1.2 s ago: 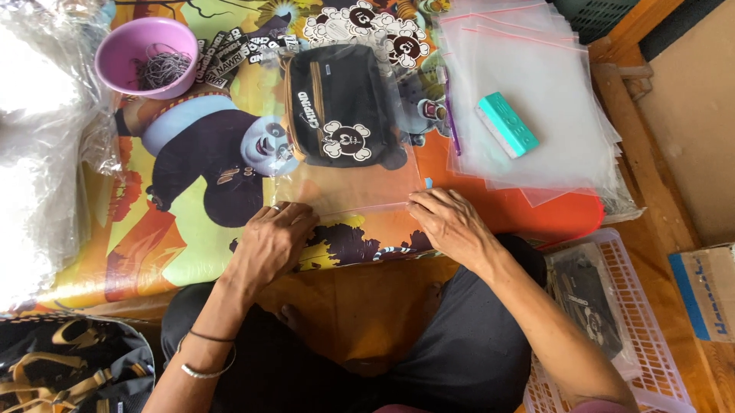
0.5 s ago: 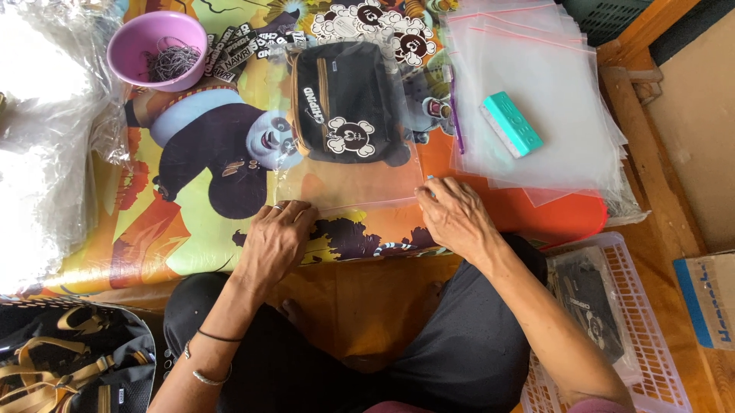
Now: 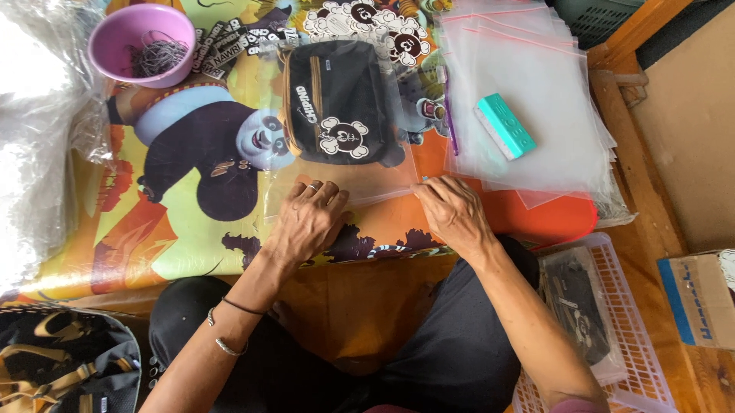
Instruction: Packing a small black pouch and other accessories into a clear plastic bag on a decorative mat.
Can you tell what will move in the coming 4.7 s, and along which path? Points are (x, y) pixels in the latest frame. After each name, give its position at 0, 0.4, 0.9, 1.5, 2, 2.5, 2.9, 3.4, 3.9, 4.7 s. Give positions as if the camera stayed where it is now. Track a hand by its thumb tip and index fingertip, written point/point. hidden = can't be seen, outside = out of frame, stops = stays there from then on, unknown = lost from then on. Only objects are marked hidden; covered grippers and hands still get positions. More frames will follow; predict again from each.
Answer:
left hand: (344, 209)/(341, 203) (336, 206)/(339, 207) (338, 206)/(338, 209) (338, 206)/(338, 208) (340, 207)/(338, 208) (316, 205)/(316, 208) (311, 207)/(308, 208) (292, 206)/(288, 213) (282, 212)/(280, 216) (284, 207)/(281, 211)
right hand: (427, 195)/(415, 191) (424, 191)/(417, 197) (420, 193)/(415, 200) (400, 197)/(395, 199) (375, 200)/(372, 198) (369, 201)/(370, 199) (363, 200)/(366, 207) (350, 203)/(351, 209) (325, 204)/(329, 209) (309, 208)/(308, 210)

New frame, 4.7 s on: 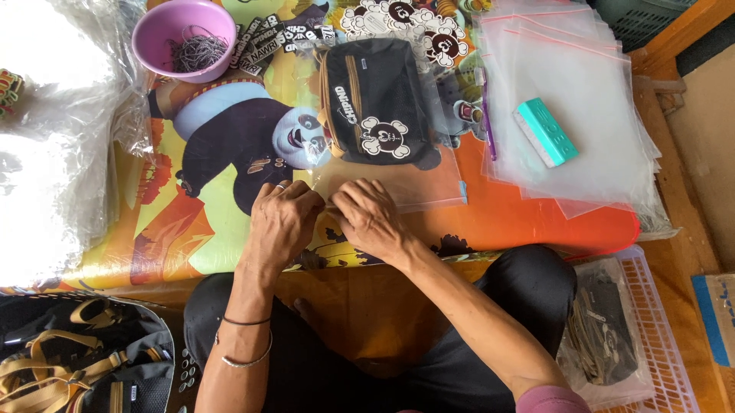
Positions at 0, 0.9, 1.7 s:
left hand: (319, 207)/(317, 211) (339, 206)/(338, 206) (341, 205)/(334, 213)
right hand: (343, 209)/(342, 211) (371, 207)/(370, 208) (401, 197)/(401, 206)

